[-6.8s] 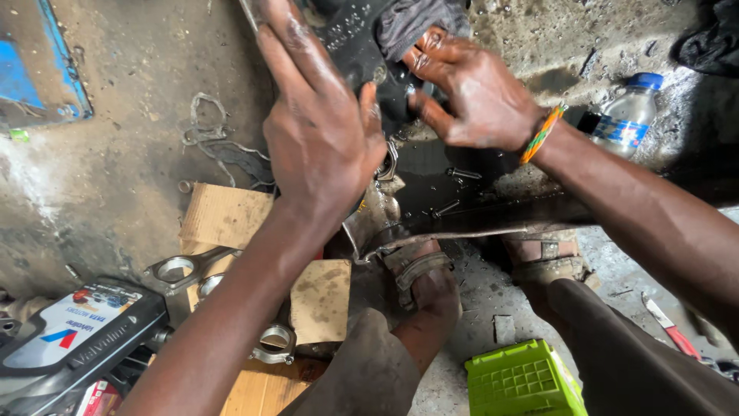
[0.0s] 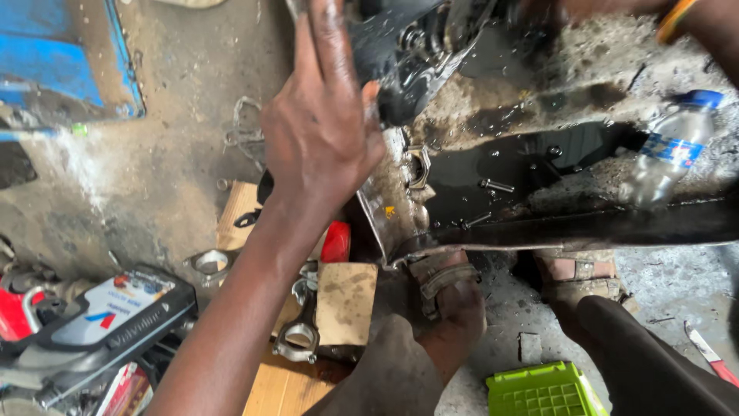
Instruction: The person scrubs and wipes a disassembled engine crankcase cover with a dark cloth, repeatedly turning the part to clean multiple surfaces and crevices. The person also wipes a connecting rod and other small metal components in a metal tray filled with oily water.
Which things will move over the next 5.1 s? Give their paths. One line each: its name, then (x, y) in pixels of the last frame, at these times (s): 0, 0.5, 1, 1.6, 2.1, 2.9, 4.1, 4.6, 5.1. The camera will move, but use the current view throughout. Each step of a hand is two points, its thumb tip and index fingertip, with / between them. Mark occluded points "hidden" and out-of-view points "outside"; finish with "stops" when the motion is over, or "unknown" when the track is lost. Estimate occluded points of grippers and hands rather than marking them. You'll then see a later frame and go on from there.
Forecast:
black metal engine cover: (390, 52) (404, 47) (414, 81) (425, 81) (430, 93) (435, 87) (430, 101) (427, 99) (430, 89)
dark grey striped cloth: hidden (510, 34) outside (499, 69) (506, 34) outside outside (528, 6) outside
left hand: (366, 88)/outside (373, 88)/outside (411, 108)/(376, 126) (393, 111)/(382, 121) (399, 159)/(401, 122) (394, 154)/(396, 134) (383, 154)/(394, 133) (391, 157)/(395, 128) (397, 158)/(398, 128)

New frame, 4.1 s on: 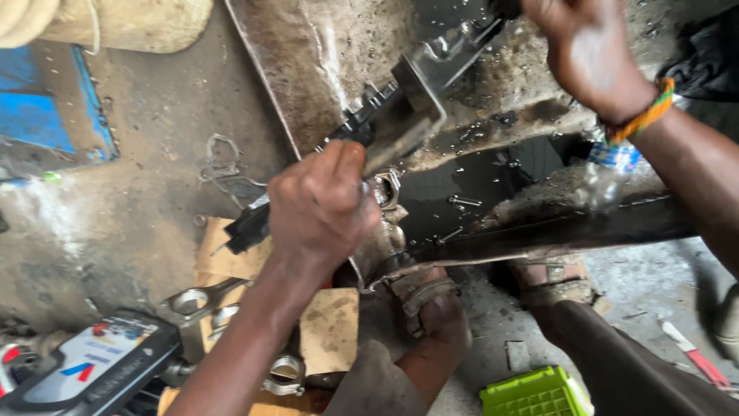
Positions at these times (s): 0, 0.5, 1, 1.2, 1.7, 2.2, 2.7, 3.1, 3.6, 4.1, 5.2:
black metal engine cover: (379, 127) (375, 126) (377, 116) (363, 117) (372, 119) (371, 123) (378, 121) (377, 118) (376, 128) (370, 126) (372, 110)
dark grey striped cloth: (506, 8) (460, 33) (445, 16) (409, 44) (415, 43) (447, 56) (438, 59) (433, 88) (432, 98) (433, 61) (396, 134)
left hand: (341, 180)/(349, 159) (349, 182)/(348, 155) (354, 182)/(351, 154) (348, 179)/(344, 153) (351, 181)/(355, 153) (354, 177)/(360, 161) (356, 176)/(355, 159) (346, 181)/(348, 162) (345, 175)/(347, 159) (357, 163)/(337, 120) (413, 63)/(382, 89)
right hand: (525, 4)/(518, 2) (474, 60)/(473, 32) (449, 17)/(440, 15) (431, 68)/(426, 45) (441, 70)/(431, 35) (495, 110)/(474, 74) (456, 115)/(422, 77) (436, 160)/(420, 142) (454, 163)/(425, 144) (440, 117)/(400, 38) (441, 158)/(391, 122)

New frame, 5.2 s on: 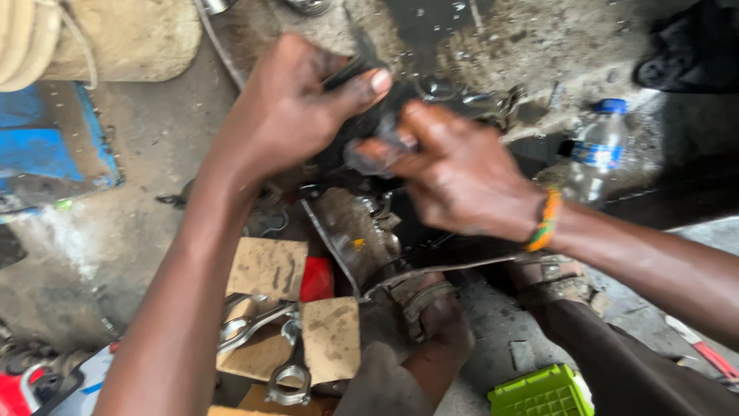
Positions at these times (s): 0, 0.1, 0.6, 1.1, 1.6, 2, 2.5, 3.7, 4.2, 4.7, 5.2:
black metal engine cover: (352, 127) (355, 136) (366, 150) (374, 153) (381, 181) (383, 180) (387, 178) (389, 168) (389, 171) (391, 177) (387, 172)
dark grey striped cloth: (379, 148) (413, 135) (415, 89) (421, 135) (428, 167) (437, 162) (434, 163) (448, 140) (430, 146) (451, 141) (437, 145)
left hand: (388, 82)/(360, 106) (402, 71)/(362, 101) (402, 104)/(358, 134) (391, 170)/(353, 200) (401, 212)/(381, 212) (399, 206)/(380, 206) (394, 199)/(377, 210) (402, 189)/(385, 196) (402, 197)/(381, 203) (391, 204)/(380, 204) (393, 195)/(371, 210)
right hand: (424, 169)/(373, 136) (451, 143)/(402, 101) (398, 112)/(427, 67) (391, 168)/(398, 123) (419, 161)/(427, 145) (438, 181)/(431, 166) (427, 192)/(420, 147) (415, 161)/(429, 127) (419, 171)/(442, 152) (439, 148)/(434, 138) (415, 157)/(413, 139)

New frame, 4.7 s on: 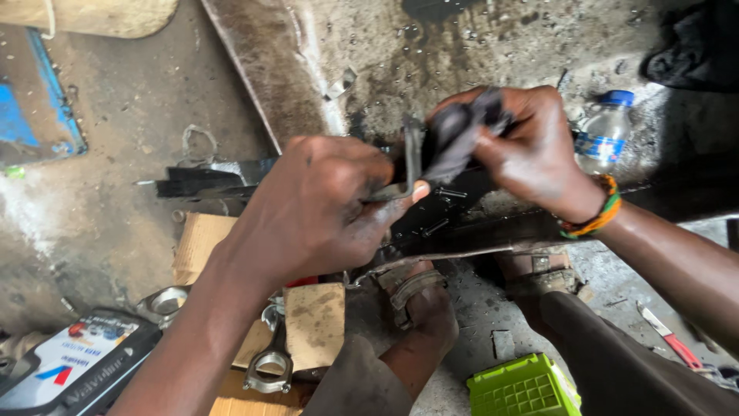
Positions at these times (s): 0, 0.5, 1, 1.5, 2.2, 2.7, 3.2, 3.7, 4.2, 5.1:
black metal engine cover: (398, 168) (395, 162) (398, 163) (400, 166) (400, 159) (412, 164) (395, 147) (391, 149) (388, 145) (381, 143)
dark grey striped cloth: (462, 132) (447, 135) (453, 129) (457, 147) (459, 136) (462, 131) (523, 123) (501, 130) (509, 136) (509, 134)
left hand: (398, 197)/(386, 197) (401, 187)/(376, 203) (393, 181)/(383, 193) (416, 189)/(391, 188) (409, 182)/(386, 191) (394, 185)/(399, 188) (400, 176)/(373, 199) (395, 173)/(369, 191) (397, 173)/(370, 182) (393, 150)/(364, 175)
right hand: (449, 138)/(443, 127) (424, 147)/(422, 128) (444, 115)/(442, 138) (435, 178)/(431, 111) (455, 139)/(453, 138) (463, 128)/(459, 118) (552, 117)/(540, 99) (505, 143)/(499, 128) (517, 162)/(503, 109) (519, 146)/(503, 107)

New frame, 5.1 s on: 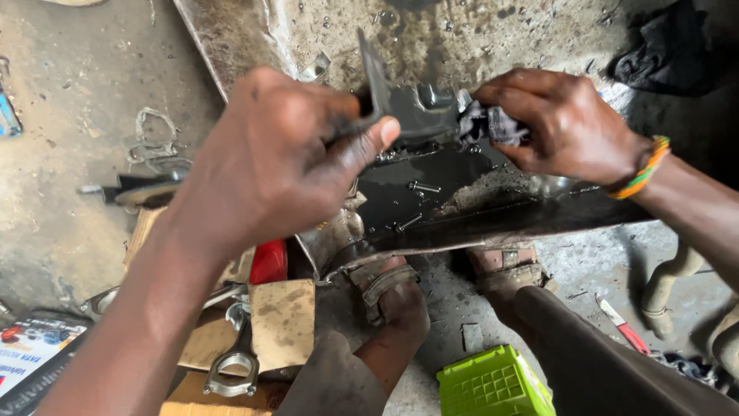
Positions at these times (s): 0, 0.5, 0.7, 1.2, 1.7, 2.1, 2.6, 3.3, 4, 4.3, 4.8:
black metal engine cover: (369, 127) (370, 139) (381, 142) (370, 124) (320, 99) (309, 154) (302, 173) (307, 174) (313, 174) (314, 174) (307, 168)
dark grey striped cloth: (491, 125) (585, 30) (532, 112) (606, 36) (556, 5) (530, 48) (532, 85) (506, 108) (528, 115) (538, 118) (551, 76)
left hand: (383, 136)/(348, 162) (388, 118)/(346, 153) (386, 128)/(346, 154) (364, 85)/(336, 126) outside/(198, 37) (177, 53)/(184, 71) (176, 83)/(192, 98) (197, 86)/(197, 105) (204, 83)/(203, 95) (212, 86)/(213, 95) (176, 76)/(173, 95)
right hand: (500, 137)/(486, 96) (568, 50)/(564, 36) (512, 142)/(505, 121) (584, 38)/(574, 37) (518, 51)/(530, 53) (500, 48)/(502, 73) (520, 127)/(501, 104) (525, 114)/(501, 93) (528, 134)/(501, 103) (512, 128)/(506, 113) (589, 53)/(531, 51)

